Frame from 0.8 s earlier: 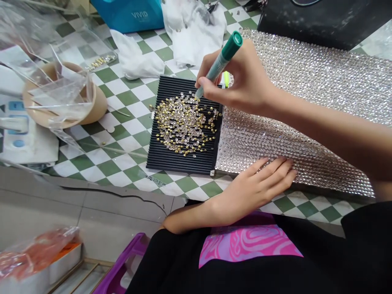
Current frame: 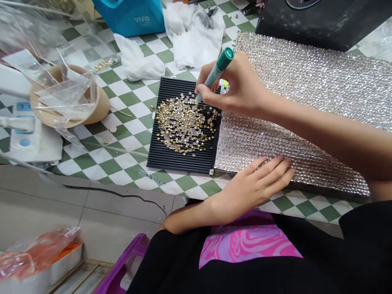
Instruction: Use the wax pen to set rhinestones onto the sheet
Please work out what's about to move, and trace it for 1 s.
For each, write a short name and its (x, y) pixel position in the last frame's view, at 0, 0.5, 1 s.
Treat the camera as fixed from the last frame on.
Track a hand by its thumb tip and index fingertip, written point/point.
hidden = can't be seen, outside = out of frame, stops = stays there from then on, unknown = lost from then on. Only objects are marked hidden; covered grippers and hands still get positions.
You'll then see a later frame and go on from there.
green wax pen: (214, 76) (278, 52) hidden
right hand: (197, 89)/(201, 98) (246, 66)/(233, 80) unknown

